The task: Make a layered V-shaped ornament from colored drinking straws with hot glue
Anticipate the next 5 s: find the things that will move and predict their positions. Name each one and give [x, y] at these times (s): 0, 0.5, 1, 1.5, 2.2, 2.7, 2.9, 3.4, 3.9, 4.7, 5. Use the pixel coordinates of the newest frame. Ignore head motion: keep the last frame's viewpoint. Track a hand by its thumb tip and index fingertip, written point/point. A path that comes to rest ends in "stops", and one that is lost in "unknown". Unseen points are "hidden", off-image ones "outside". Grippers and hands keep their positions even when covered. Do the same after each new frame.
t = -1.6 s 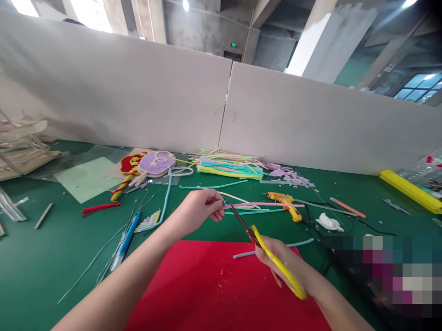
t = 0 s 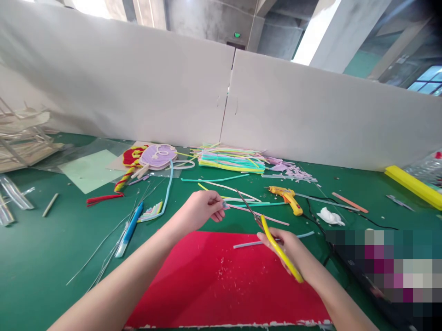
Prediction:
scissors with yellow and red handles: [269, 234] [272, 224] [279, 228] stops
yellow hot glue gun: [288, 196] [288, 196] [288, 196] [288, 196] [288, 196] [287, 196] [286, 193] [293, 187] [282, 209] [260, 231] [263, 229]
small blue V-shaped straw piece: [226, 205] [238, 225] [235, 234] [233, 240] [217, 243] [223, 246] [224, 247] [223, 244] [222, 243] stops
small pink V-shaped straw piece: hidden [234, 230] [239, 236] [236, 240] [223, 244] stops
left hand: [224, 205]/[223, 212] [240, 221]/[235, 228] [235, 231]/[236, 239] [225, 232]/[232, 240] [211, 242]/[218, 241] [221, 244]/[223, 244] [222, 244]/[223, 245] [221, 242]/[223, 244] [220, 237]/[224, 241] stops
right hand: [255, 235]/[271, 248] [273, 223]/[272, 221] [242, 233]/[242, 235] [239, 237]/[237, 239] [227, 242]/[228, 245] [290, 206]/[289, 205] [293, 198]/[297, 201] [302, 195]/[302, 196] [278, 225]/[293, 210] [259, 249]/[271, 235] [261, 249]/[273, 236]

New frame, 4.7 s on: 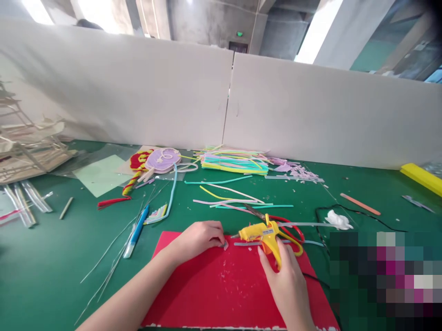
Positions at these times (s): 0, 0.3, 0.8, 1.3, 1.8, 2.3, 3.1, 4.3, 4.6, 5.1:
yellow hot glue gun: [262, 234] [265, 233] [266, 234] [253, 226] [246, 232] [253, 227] [259, 222] [267, 232] stops
small blue V-shaped straw piece: [225, 244] [225, 243] [227, 246] [228, 239] [231, 250] [233, 243] [229, 234] stops
left hand: [224, 242]/[225, 249] [224, 241]/[225, 247] [223, 244]/[226, 247] [226, 239]/[226, 242] [231, 251]/[231, 251] [231, 242]/[232, 242] [228, 235]/[226, 240] stops
right hand: [261, 252]/[273, 238] [263, 252]/[275, 239] [259, 253]/[276, 239] [240, 234]/[244, 228] [234, 247]/[237, 240] [237, 239]/[246, 239] [244, 241]/[255, 230] [264, 246]/[269, 242] stops

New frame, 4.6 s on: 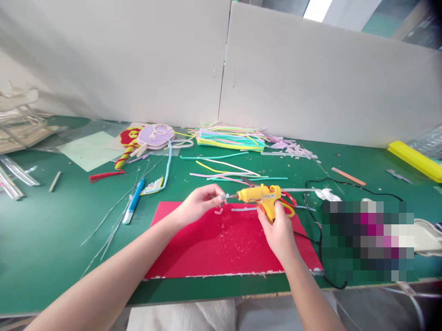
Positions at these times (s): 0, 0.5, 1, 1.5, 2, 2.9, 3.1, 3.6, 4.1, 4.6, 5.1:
small blue V-shaped straw piece: [225, 197] [226, 197] [226, 198] [224, 197] [217, 194] [216, 205] [218, 205] [220, 207] stops
left hand: [226, 197]/[222, 203] [227, 198]/[223, 203] [227, 200]/[223, 206] [224, 198]/[221, 204] [218, 193]/[217, 197] [218, 206]/[218, 209] [219, 206]/[220, 209] [219, 207]/[222, 210] stops
right hand: [259, 209]/[264, 206] [261, 208]/[265, 206] [261, 209]/[265, 206] [259, 203]/[271, 200] [231, 208]/[228, 209] [224, 210]/[223, 213] [227, 207]/[225, 209] stops

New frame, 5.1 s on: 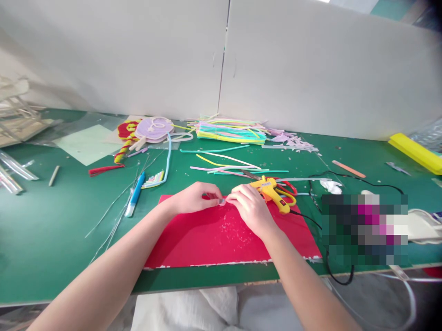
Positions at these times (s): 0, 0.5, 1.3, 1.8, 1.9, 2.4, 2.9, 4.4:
small pink V-shaped straw piece: [222, 203] [224, 203] [225, 199] [225, 200] [225, 200] [226, 198] stops
left hand: [221, 202]/[223, 204] [221, 203]/[224, 205] [226, 194]/[225, 197] [224, 196]/[225, 200] [224, 196]/[224, 201] [223, 189]/[225, 193] [223, 192]/[227, 194] [225, 194]/[226, 196]

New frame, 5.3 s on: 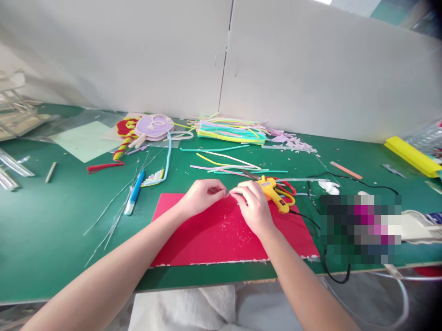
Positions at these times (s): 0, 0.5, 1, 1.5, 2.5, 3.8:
yellow hot glue gun: [267, 189] [267, 189] [267, 189] [267, 189] [267, 189] [315, 155]
left hand: [225, 192]/[226, 197] [224, 187]/[226, 193] [225, 191]/[226, 194] [226, 187]/[226, 194] [223, 187]/[223, 193] [270, 187]/[272, 188]
right hand: [235, 194]/[231, 195] [236, 193]/[232, 193] [235, 193]/[232, 193] [236, 192]/[233, 192] [249, 184]/[246, 174] [322, 177]/[320, 167]

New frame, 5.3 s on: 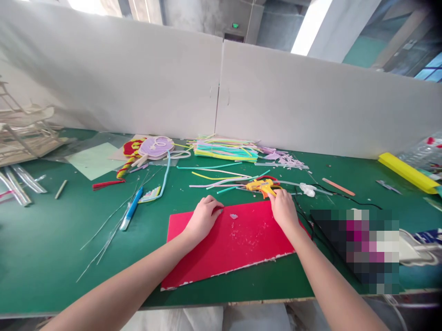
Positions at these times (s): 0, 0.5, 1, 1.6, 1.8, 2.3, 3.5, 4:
small blue V-shaped straw piece: [234, 216] [234, 216] [234, 216] [234, 216] [234, 216] [234, 216] [222, 219] [220, 215]
small pink V-shaped straw piece: [234, 218] [234, 218] [234, 218] [234, 218] [234, 218] [234, 218] [222, 220] [221, 217]
red rectangular mat: [231, 239] [220, 244] stops
white straw: [224, 171] [224, 171] [224, 171] [224, 171] [224, 171] hidden [247, 210] [248, 212]
left hand: [220, 209]/[224, 209] [208, 212]/[213, 212] [208, 211]/[213, 212] [203, 172]/[207, 172] [204, 170]/[209, 172] [207, 160]/[210, 158] [222, 220]/[221, 219] [221, 219]/[220, 213]
right hand: [270, 192]/[271, 194] [271, 193]/[273, 192] [240, 198]/[237, 197] [243, 196]/[240, 198] [243, 196]/[240, 198] [243, 195]/[239, 198] [253, 214]/[244, 207] [254, 217]/[247, 212]

